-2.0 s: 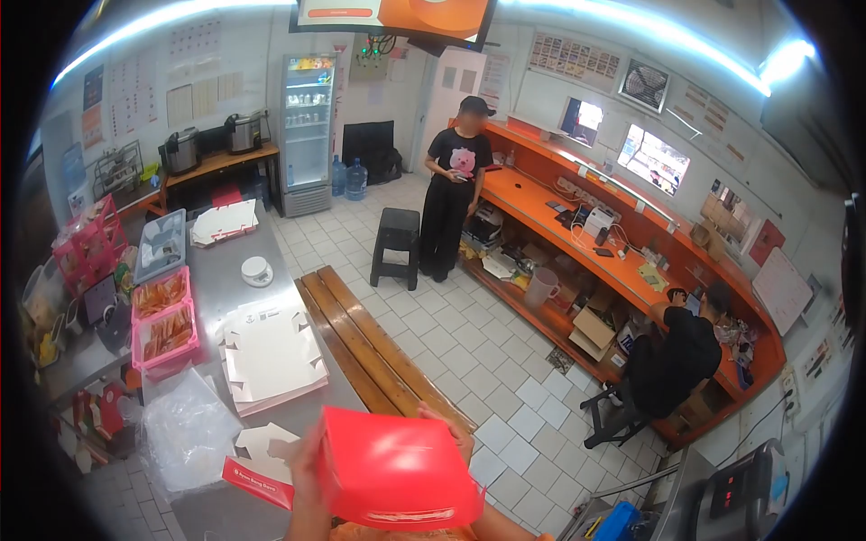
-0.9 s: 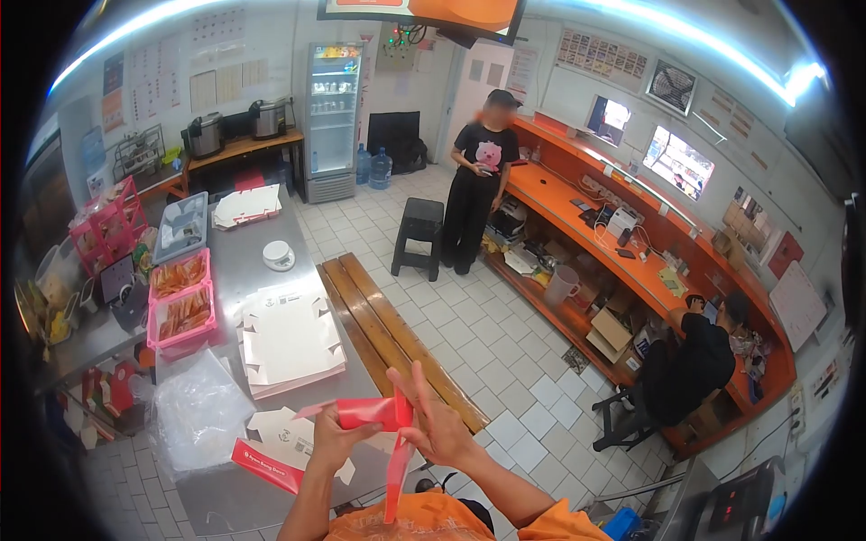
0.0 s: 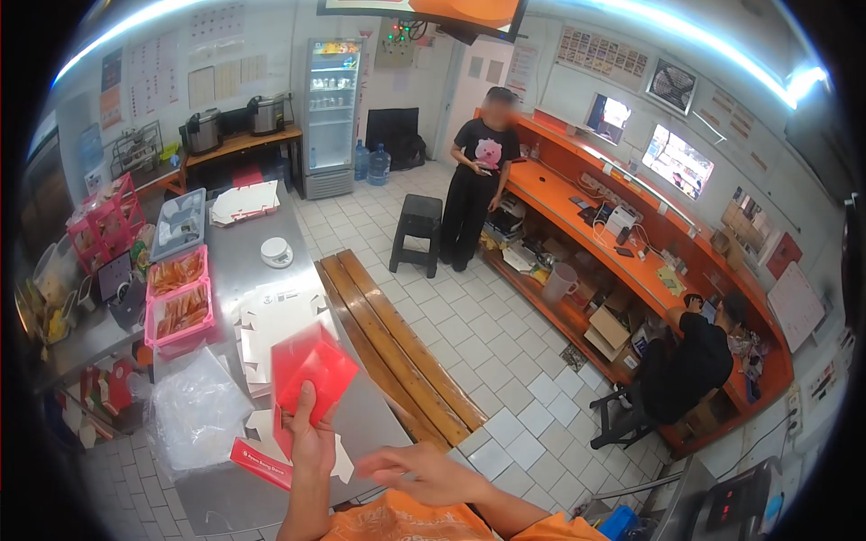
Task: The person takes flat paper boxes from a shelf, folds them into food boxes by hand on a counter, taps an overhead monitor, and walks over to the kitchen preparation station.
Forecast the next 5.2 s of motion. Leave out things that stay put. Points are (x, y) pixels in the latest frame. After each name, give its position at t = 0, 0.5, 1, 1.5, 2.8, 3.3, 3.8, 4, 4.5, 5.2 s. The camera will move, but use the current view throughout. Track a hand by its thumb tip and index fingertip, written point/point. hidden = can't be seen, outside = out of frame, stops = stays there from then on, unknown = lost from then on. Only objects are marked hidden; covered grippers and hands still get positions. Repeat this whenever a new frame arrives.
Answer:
red paper food box with white inside: (311, 375) (429, 368) (405, 378) (394, 377) (425, 406) (277, 425) (249, 448) (243, 448) stops
left hand: (310, 388)/(305, 373) (353, 418)/(365, 421) (377, 422)/(374, 430) (377, 421)/(377, 424) (392, 447)/(370, 419) (288, 445)/(278, 405) (300, 471)/(255, 443) (306, 486)/(265, 444) (302, 484)/(266, 446) (284, 463)/(252, 435)
right hand: (385, 478)/(370, 464) (450, 408)/(433, 391) (410, 428)/(396, 417) (445, 413)/(427, 418) (423, 413)/(420, 415) (395, 429)/(398, 408) (315, 475)/(318, 455) (319, 477)/(301, 461) (321, 468)/(301, 457) (308, 433)/(293, 425)

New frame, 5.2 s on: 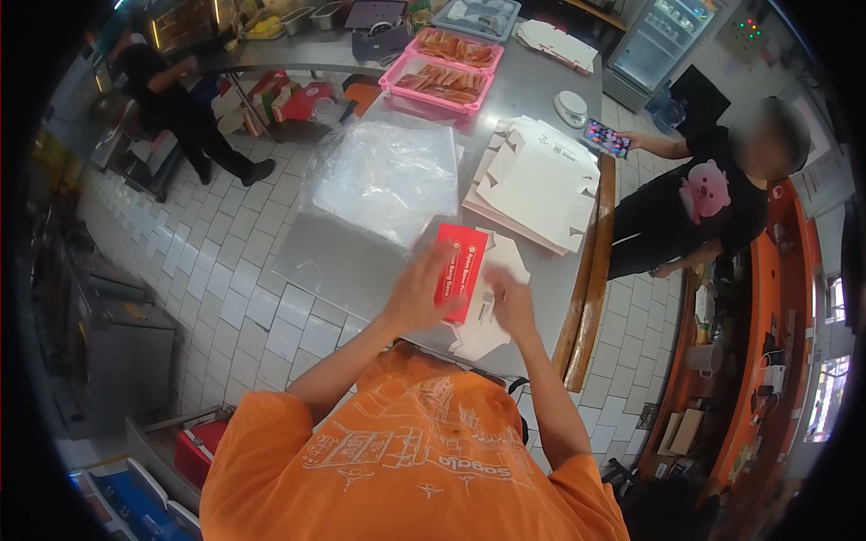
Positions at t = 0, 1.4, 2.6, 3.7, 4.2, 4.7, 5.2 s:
red paper food box with white inside: (472, 279) (488, 269) stops
red paper food box with white inside: (537, 181) (583, 161) (331, 193) (499, 199) (475, 190) (423, 283) (421, 190)
left hand: (459, 294)/(457, 246) (396, 210)/(405, 207) (365, 228)/(368, 197) (348, 201)/(378, 182) (400, 227)/(425, 217) (387, 229)/(419, 205) (372, 172)/(380, 156)
right hand: (498, 284)/(492, 266) (589, 192)/(588, 166) (401, 265)/(402, 222) (486, 274)/(497, 246) (432, 259)/(423, 238) (495, 277)/(514, 246) (384, 306)/(398, 297)

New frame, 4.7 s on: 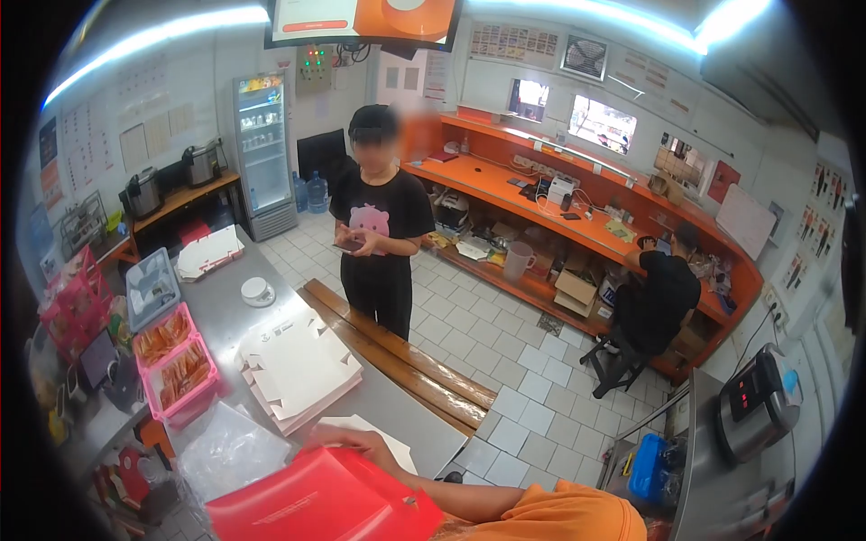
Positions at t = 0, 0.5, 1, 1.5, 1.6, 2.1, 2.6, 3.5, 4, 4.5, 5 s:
red paper food box with white inside: (325, 503) (249, 467) (274, 496) (250, 515) (267, 518) (231, 484) (322, 407) (271, 443) (324, 435) (310, 449) (345, 457)
left hand: (268, 506)/(260, 478) (226, 489)/(217, 477) (276, 495)/(250, 477) (255, 512)/(230, 494) (268, 516)/(248, 498) (195, 504)/(189, 488) (274, 492)/(288, 475) (298, 475)/(301, 471) (323, 470)/(334, 471) (347, 488)/(316, 454) (368, 480)/(327, 455)
right hand: (331, 459)/(317, 434) (323, 535)/(318, 524) (288, 505)/(252, 433) (303, 532)/(248, 507) (321, 526)/(269, 505) (348, 527)/(338, 530) (352, 427)/(352, 450) (336, 454)/(306, 442) (357, 454)/(341, 444) (367, 455)/(365, 423) (389, 467)/(393, 454)

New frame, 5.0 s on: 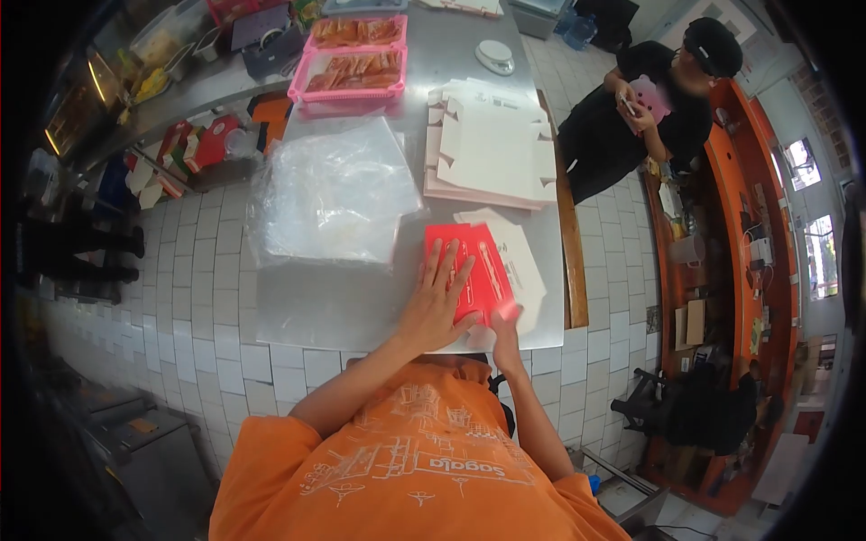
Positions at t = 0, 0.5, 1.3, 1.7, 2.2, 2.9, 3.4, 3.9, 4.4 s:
red paper food box with white inside: (480, 270) (477, 272) (473, 273) (469, 273) (447, 281) (447, 281) hidden hidden hidden
left hand: (482, 312)/(471, 257) (479, 309)/(477, 259) (479, 310)/(475, 258) (473, 256)/(470, 220) (454, 260)/(434, 220) (354, 479)/(354, 480) (197, 424)/(197, 420) (169, 382)/(172, 378) (116, 327)/(123, 320)
right hand: (499, 311)/(510, 301) (489, 321)/(484, 295) (479, 321)/(477, 313) (494, 251)/(491, 219) (517, 197)/(509, 173) (252, 354)/(248, 342) (274, 297)/(277, 294) (113, 245)/(114, 244) (124, 228)/(125, 228)

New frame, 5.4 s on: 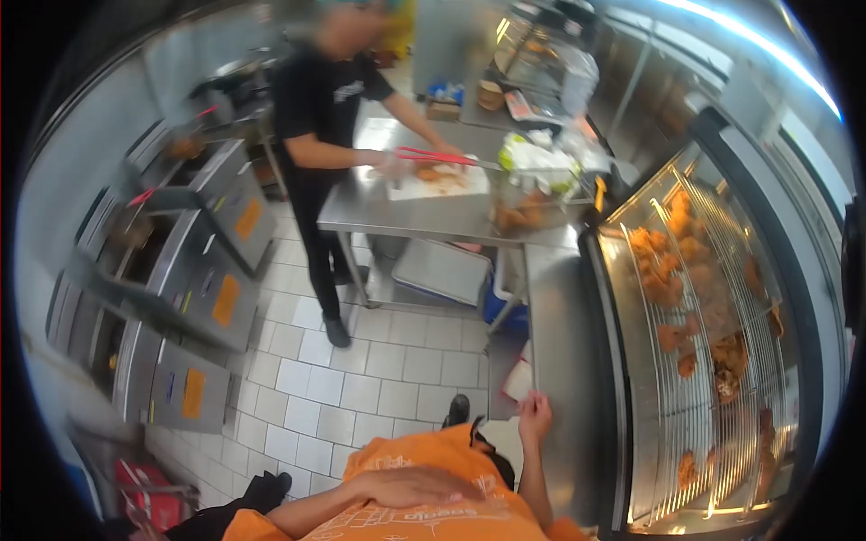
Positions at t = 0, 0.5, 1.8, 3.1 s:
left hand: (462, 498)/(479, 498) (436, 362)/(458, 360) (503, 271)/(508, 270) (543, 330)/(544, 335)
right hand: (530, 398)/(530, 396) (548, 296)/(550, 296) stops

